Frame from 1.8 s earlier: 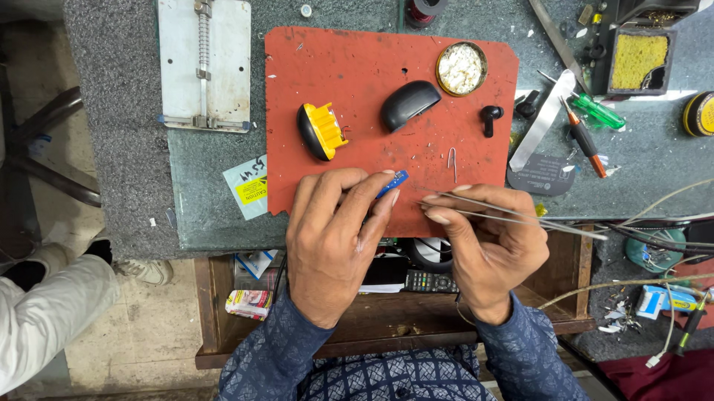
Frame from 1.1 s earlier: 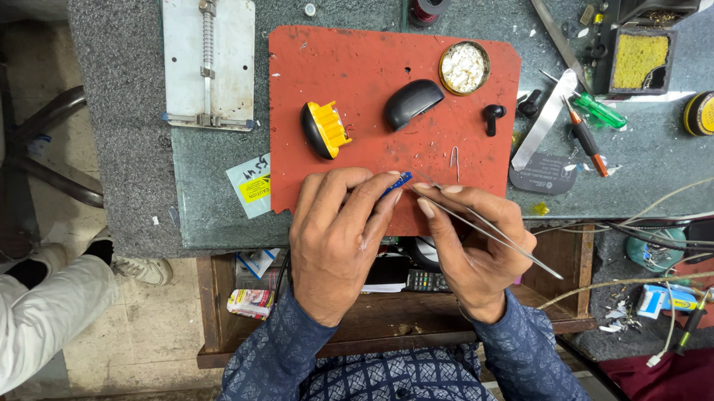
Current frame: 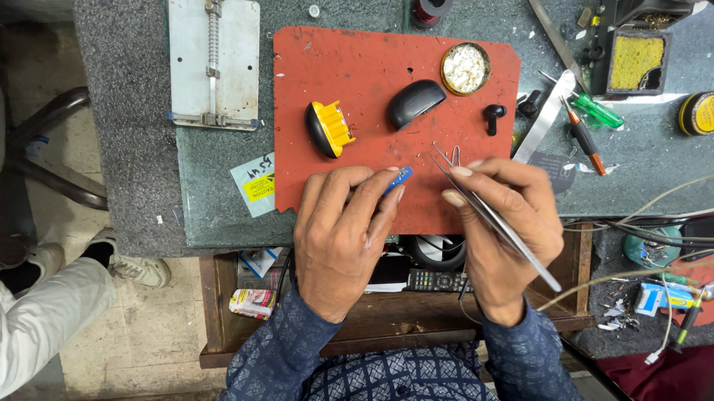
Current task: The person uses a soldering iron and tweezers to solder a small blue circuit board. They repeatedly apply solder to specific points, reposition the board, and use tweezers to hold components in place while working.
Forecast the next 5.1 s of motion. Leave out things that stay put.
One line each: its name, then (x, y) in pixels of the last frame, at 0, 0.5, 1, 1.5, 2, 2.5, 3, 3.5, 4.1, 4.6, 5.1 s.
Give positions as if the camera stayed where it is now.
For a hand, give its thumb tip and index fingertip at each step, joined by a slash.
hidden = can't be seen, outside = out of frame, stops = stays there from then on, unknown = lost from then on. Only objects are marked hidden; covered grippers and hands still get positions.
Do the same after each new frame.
small blue circuit board: (397, 180) (391, 180) (376, 175) (375, 174) (382, 173) (376, 170) (377, 168) (381, 170) (380, 170) (386, 174) (393, 190)
long steel tweezers: (496, 221) (498, 197) (469, 189) (460, 185) (454, 188) (465, 191) (502, 183) (556, 157) (560, 126) stops
small translucent applicator with pointed nozzle: hidden hidden hidden hidden hidden hidden hidden hidden hidden outside (648, 151)
left hand: (396, 193)/(389, 170) (384, 192)/(380, 170) (369, 185)/(367, 162) (365, 183)/(367, 159) (376, 177)/(376, 156) (369, 174)/(372, 151) (369, 169)/(373, 146) (376, 164)/(376, 150) (377, 165)/(376, 150) (371, 158)/(378, 140) (407, 203)/(386, 189)
right hand: (449, 191)/(465, 172) (439, 178)/(450, 166) (423, 173)/(430, 160) (420, 169)/(429, 156) (418, 171)/(431, 155) (427, 172)/(439, 157) (466, 166)/(464, 151) (546, 170)/(566, 154) (703, 151)/outside outside (458, 205)/(451, 186)

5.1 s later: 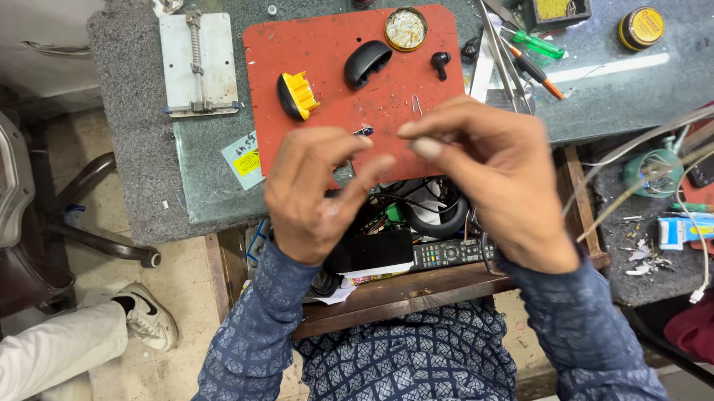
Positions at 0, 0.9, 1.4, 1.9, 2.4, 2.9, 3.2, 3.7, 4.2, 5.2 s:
small blue circuit board: (360, 133) (360, 133) (360, 133) (360, 133) (360, 133) (360, 133) (358, 135) (376, 130) stops
small translucent applicator with pointed nozzle: (607, 78) (393, 138) (383, 160) (393, 127) (404, 101) (408, 93) (406, 97) (406, 125) (399, 140) (402, 140)
small translucent plastic cap: hidden (385, 139) (375, 160) (357, 130) (338, 100) (319, 69) stops
left hand: (381, 155)/(356, 139) (369, 162)/(377, 133) (363, 177)/(367, 152) (380, 129)/(371, 124) (334, 79)/(313, 77) (309, 72)/(304, 56) (347, 146)/(343, 127) (368, 144)/(371, 127) (373, 147)/(375, 134) (377, 145)/(379, 135)
right hand: (424, 142)/(413, 125) (406, 129)/(392, 128) (391, 156)/(381, 150) (401, 132)/(403, 122) (418, 107)/(421, 99) (421, 103)/(426, 94) (419, 108)/(422, 96) (423, 132)/(425, 121) (413, 146)/(418, 138) (417, 148)/(422, 137)

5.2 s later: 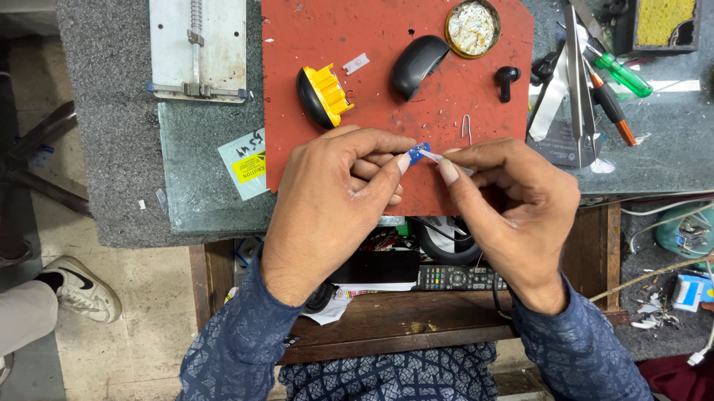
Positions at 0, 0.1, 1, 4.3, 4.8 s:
small blue circuit board: (415, 154) (416, 155) (416, 166) (428, 167) (428, 168)
small translucent applicator with pointed nozzle: (433, 156) (444, 152) outside hidden hidden
left hand: (405, 161)/(409, 147) (403, 159)/(409, 147) (398, 171)/(403, 159) (411, 175)/(418, 160) (411, 172)/(418, 159)
right hand: (450, 169)/(458, 157) (464, 167)/(475, 156) outside unknown

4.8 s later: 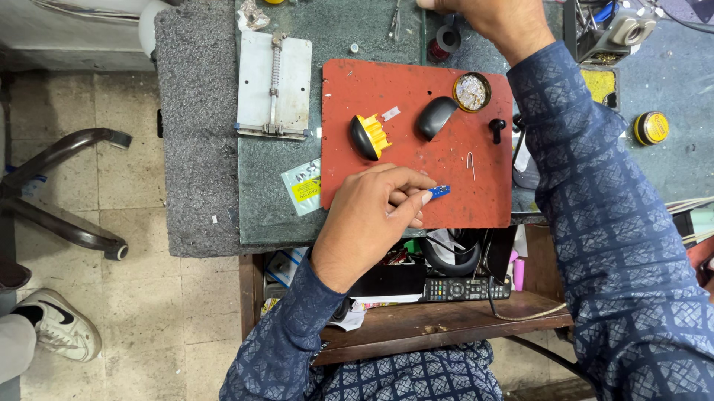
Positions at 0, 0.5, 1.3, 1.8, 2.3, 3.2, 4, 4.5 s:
small blue circuit board: (437, 193) (437, 191) (424, 189) (419, 187) (416, 186) (420, 187) (411, 188) (416, 189)
long steel tweezers: (540, 137) (540, 137) (540, 137) (540, 137) (540, 137) (551, 120) (529, 186) (520, 179)
left hand: (424, 196)/(428, 187) (424, 195)/(426, 184) (411, 193)/(413, 184) (408, 192)/(407, 181) (404, 191)/(404, 180) (406, 194)/(411, 178) (397, 200)/(398, 190) (403, 202)/(404, 193)

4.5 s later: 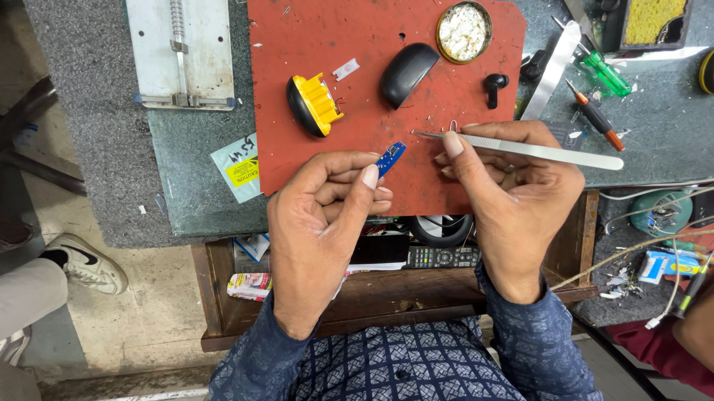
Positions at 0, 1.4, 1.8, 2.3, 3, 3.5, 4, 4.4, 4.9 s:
small blue circuit board: (389, 159) (400, 149) stops
long steel tweezers: (520, 148) (503, 189) stops
left hand: (372, 176)/(376, 163) (384, 164)/(388, 134) (384, 165)/(392, 137) stops
right hand: (457, 140)/(470, 133) (456, 169)/(478, 173) (453, 167)/(471, 170) stops

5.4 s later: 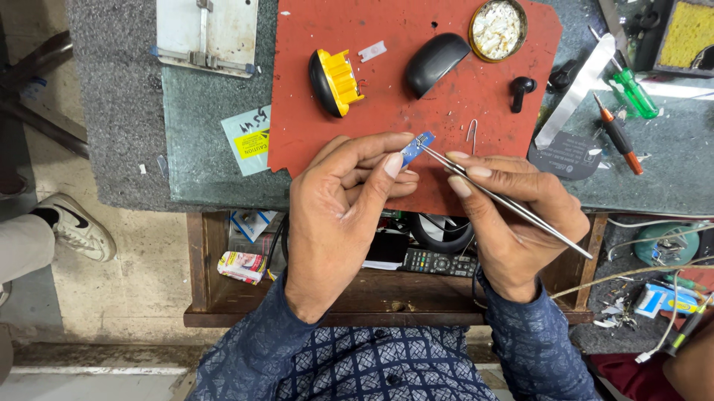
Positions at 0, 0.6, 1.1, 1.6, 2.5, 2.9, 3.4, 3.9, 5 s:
small blue circuit board: (416, 148) (412, 142) (405, 149) (399, 150) (405, 159) (408, 153) (416, 151) stops
long steel tweezers: (505, 202) (523, 191) (594, 215) (548, 258) (527, 239) (496, 212) (491, 210) (488, 216) (482, 223)
left hand: (396, 160)/(407, 139) (391, 156)/(399, 135) (385, 159)/(392, 137) (388, 165)/(392, 143) (396, 172)/(392, 146) (399, 170)/(393, 145) (405, 169)/(398, 146) (410, 170)/(410, 140) (387, 185)/(408, 145)
right hand: (462, 175)/(481, 178) (482, 169)/(508, 170) (548, 190)/(580, 187) (506, 222)/(519, 229) (482, 213)/(495, 210) (454, 187)/(468, 182) (451, 182)/(465, 181) (448, 186)/(463, 181) (439, 189)/(456, 182)

